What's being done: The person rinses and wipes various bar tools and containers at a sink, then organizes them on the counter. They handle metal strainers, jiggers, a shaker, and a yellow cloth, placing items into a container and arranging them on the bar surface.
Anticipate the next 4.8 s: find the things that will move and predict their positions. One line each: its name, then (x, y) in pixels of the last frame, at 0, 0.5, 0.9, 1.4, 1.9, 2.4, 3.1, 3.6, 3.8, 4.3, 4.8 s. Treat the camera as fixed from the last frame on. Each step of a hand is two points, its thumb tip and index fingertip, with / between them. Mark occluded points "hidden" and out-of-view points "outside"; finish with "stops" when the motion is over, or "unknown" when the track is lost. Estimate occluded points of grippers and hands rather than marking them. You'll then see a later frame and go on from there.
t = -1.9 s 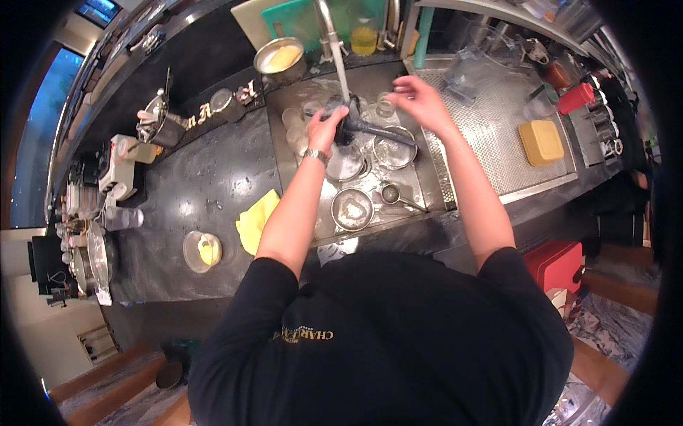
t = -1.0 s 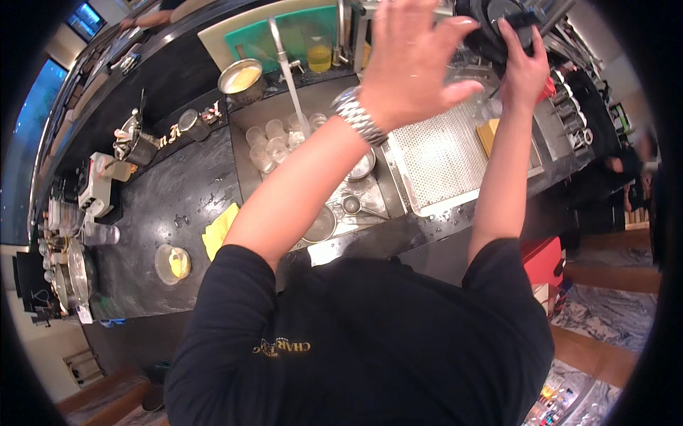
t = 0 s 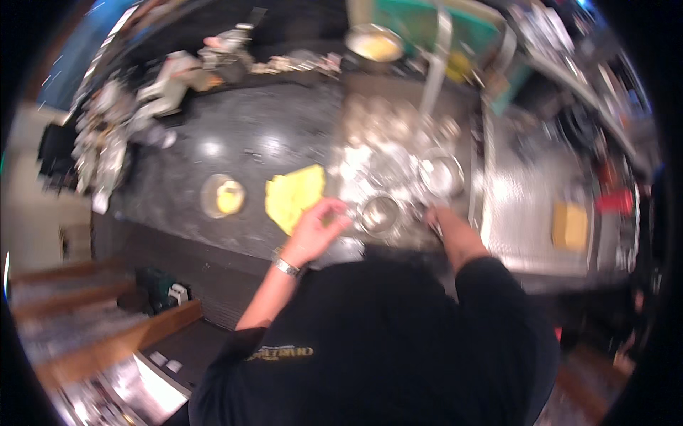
metal citrus squeezer: (426, 215) (422, 194) (401, 143) (425, 137) (407, 125) (415, 122) (415, 132) (414, 132) (411, 136) (402, 169) (324, 166)
left hand: (348, 221)/(344, 208) (339, 221)/(336, 208) (395, 154)/(388, 161) (401, 146)/(403, 157) (382, 137)/(387, 145) (393, 134)/(401, 141) (417, 143)/(425, 154) (423, 150)/(423, 153) (417, 153)/(417, 156) (396, 187)/(388, 195) (319, 196)/(319, 203)
right hand: (426, 224)/(426, 217) (429, 204)/(437, 205) (397, 134)/(396, 136) (421, 136)/(418, 149) (412, 127)/(403, 140) (421, 132)/(411, 137) (426, 135)/(417, 142) (434, 139)/(432, 143) (430, 129)/(428, 129) (463, 76)/(461, 82) (441, 69)/(436, 74)

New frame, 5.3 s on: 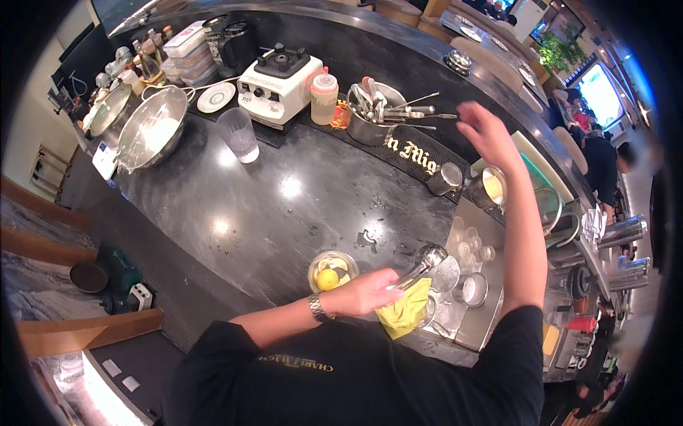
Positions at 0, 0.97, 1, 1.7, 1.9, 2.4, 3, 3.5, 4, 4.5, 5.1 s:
metal citrus squeezer: (420, 266) (329, 198) (326, 198) (306, 192) (304, 164) (348, 52) (319, 27) (321, 27) (327, 24) (341, 37) (373, 76)
steel muddler with black tip: (422, 114) (470, 105) (468, 110) (471, 120) (472, 122) (483, 113) (457, 102) (443, 96) (435, 103) (451, 88) (459, 96)
black-handled knife: (403, 109) (403, 109) (403, 109) (383, 99) (403, 83) (453, 83) hidden hidden hidden hidden hidden
left hand: (399, 296)/(400, 292) (312, 234)/(313, 233) (310, 232)/(311, 232) (285, 223)/(288, 225) (276, 194)/(281, 194) (320, 70)/(305, 87) (299, 29)/(289, 36) (294, 28)/(282, 35) (295, 24)/(288, 31) (329, 45)/(320, 51) (362, 82)/(360, 82)
right hand: (461, 128)/(463, 110) (484, 40)/(479, 46) (465, 46)/(462, 54) (400, 86)/(405, 82) (429, 62)/(436, 62) (478, 54)/(479, 53) (361, 87)/(367, 90) (368, 74)/(367, 71) (361, 85)/(362, 82) (400, 100)/(396, 99) (403, 111)/(404, 109)

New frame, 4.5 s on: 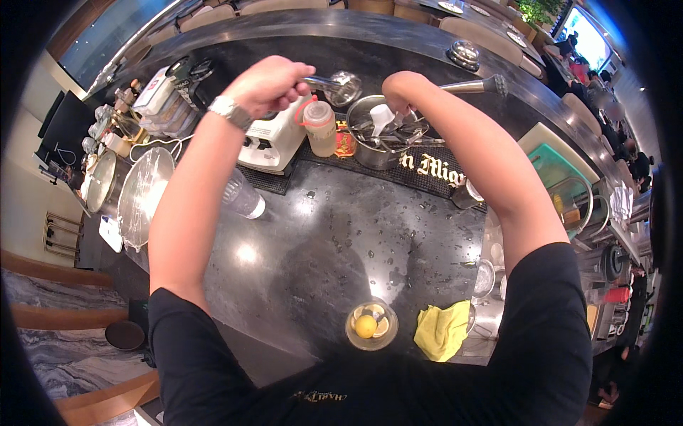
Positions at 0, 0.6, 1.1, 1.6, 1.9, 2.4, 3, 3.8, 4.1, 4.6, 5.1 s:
metal citrus squeezer: (329, 85) (379, 109) (381, 116) (408, 128) stops
steel muddler with black tip: (461, 87) (474, 98) (480, 117) (502, 165) (514, 201) (523, 249) (527, 300) (523, 233) (547, 300) (538, 346) (539, 335)
black-handled knife: hidden hidden hidden (498, 194) (512, 219) (516, 248) (520, 294) (525, 231) (542, 293) (538, 334) hidden
metal peeler: hidden hidden hidden hidden hidden hidden (359, 75) (496, 181) (529, 242) (539, 293) (526, 311)
left hand: (312, 71)/(303, 83) (360, 101)/(357, 100) (389, 97)/(385, 101) (372, 119)/(366, 106) (372, 111)/(367, 104) (362, 112)/(365, 106) (363, 54)/(357, 51) (403, 83)/(403, 81) (349, 104)/(354, 107) (371, 97)/(372, 94) (367, 98)/(364, 95)
right hand: (407, 112)/(402, 111) (414, 127)/(415, 124) (408, 121)/(407, 114) (452, 120)/(454, 114) (488, 147)/(488, 144) (511, 189)/(511, 192) (530, 247)/(528, 244) (510, 178)/(511, 178) (546, 245)/(546, 241) (553, 293)/(553, 299) (547, 308)/(548, 301)

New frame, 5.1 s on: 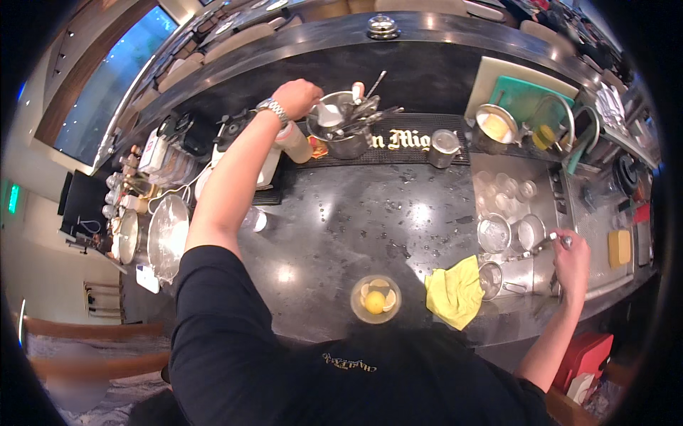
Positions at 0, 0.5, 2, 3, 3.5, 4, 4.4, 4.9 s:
steel muddler with black tip: (558, 272) (564, 301) (646, 272) hidden hidden (646, 242) (635, 242) (638, 240)
metal peeler: (536, 249) (567, 262) (646, 235) (650, 224) (654, 219) (651, 212) (623, 228) hidden
white plastic scoop: (328, 113) (324, 161) (646, 209) (636, 179) (631, 167) (636, 214) (633, 241) (633, 241)
clear glass jug: hidden hidden (642, 180) (613, 153) (619, 162) (616, 208) (611, 233) (615, 233)
small metal tongs: hidden hidden hidden hidden (618, 168) (616, 217) (610, 236) (619, 235)
left hand: (316, 100)/(314, 99) (255, 161)/(261, 161) (626, 199)/(622, 197) (612, 159)/(602, 140) (613, 172)/(612, 163) (607, 223)/(609, 216) (604, 250)/(605, 241) (625, 245)/(623, 238)
right hand: (558, 240)/(558, 232) (578, 261)/(575, 254) (650, 239)/(648, 238) (653, 218)/(652, 215) unknown

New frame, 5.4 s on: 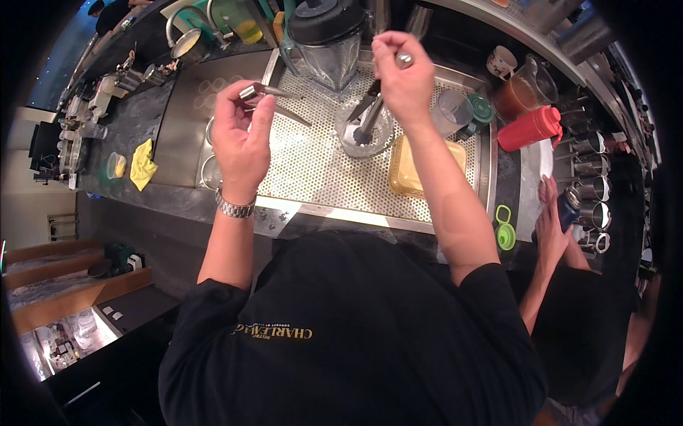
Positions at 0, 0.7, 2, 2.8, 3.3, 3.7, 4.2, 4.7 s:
steel muddler with black tip: (377, 109) (327, 101) (327, 101) (327, 101) (347, 118) (337, 113) (331, 111) (196, 200)
black-handled knife: (366, 101) (362, 118) (402, 99) (402, 99) (402, 99) (402, 99) (348, 140) (175, 273)
white plastic scoop: (353, 134) (353, 134) (353, 134) (353, 134) (353, 134) (353, 134) (361, 134) (222, 221)
clear glass jug: (364, 128) (364, 128) (364, 128) (364, 128) (364, 128) (364, 128) (349, 132) (202, 235)
small metal tongs: (273, 99) (294, 112) (510, 86) (562, 132) hidden hidden hidden hidden
left hand: (269, 100)/(257, 85) (289, 106)/(280, 91) (430, 97)/(424, 67) (305, 93)/(302, 90) (345, 108)/(336, 99) (341, 151)/(312, 149) (343, 151)/(348, 156) (209, 243)/(226, 245)
right hand: (377, 44)/(378, 45) (353, 104)/(352, 86) (506, 87)/(514, 75) (561, 103)/(560, 99) (582, 95)/(584, 95) (559, 101)/(561, 94) (592, 104)/(590, 104) (212, 186)/(211, 178)

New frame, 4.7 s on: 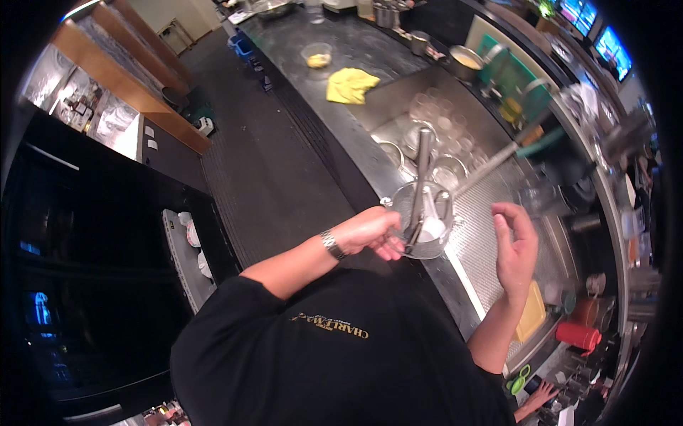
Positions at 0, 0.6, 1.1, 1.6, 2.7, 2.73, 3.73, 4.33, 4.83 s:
metal citrus squeezer: hidden hidden hidden hidden outside outside outside stops
steel muddler with black tip: (419, 183) (218, 139) (215, 61) (302, 25) (332, 16) stops
black-handled knife: (414, 234) (218, 141) (227, 57) (292, 25) (321, 29) stops
white plastic scoop: (432, 224) (250, 145) (239, 70) (309, 42) (332, 40) stops
clear glass jug: (420, 219) (238, 141) (235, 65) (301, 33) (326, 28) stops
yellow cloth: (350, 85) (350, 85) (343, 35) (390, 73) (372, 41) stops
left hand: (399, 223)/(403, 236) (233, 157)/(243, 163) (223, 78)/(232, 85) (292, 42)/(295, 49) outside outside outside (376, 11)/(382, 11) outside
right hand: (498, 218)/(498, 211) (335, 104)/(345, 90) (349, 40)/(348, 39) (388, 83)/(390, 81) outside/(409, 2) (400, 2)/(409, 4) (411, 11)/(433, 19) outside/(408, 1) outside

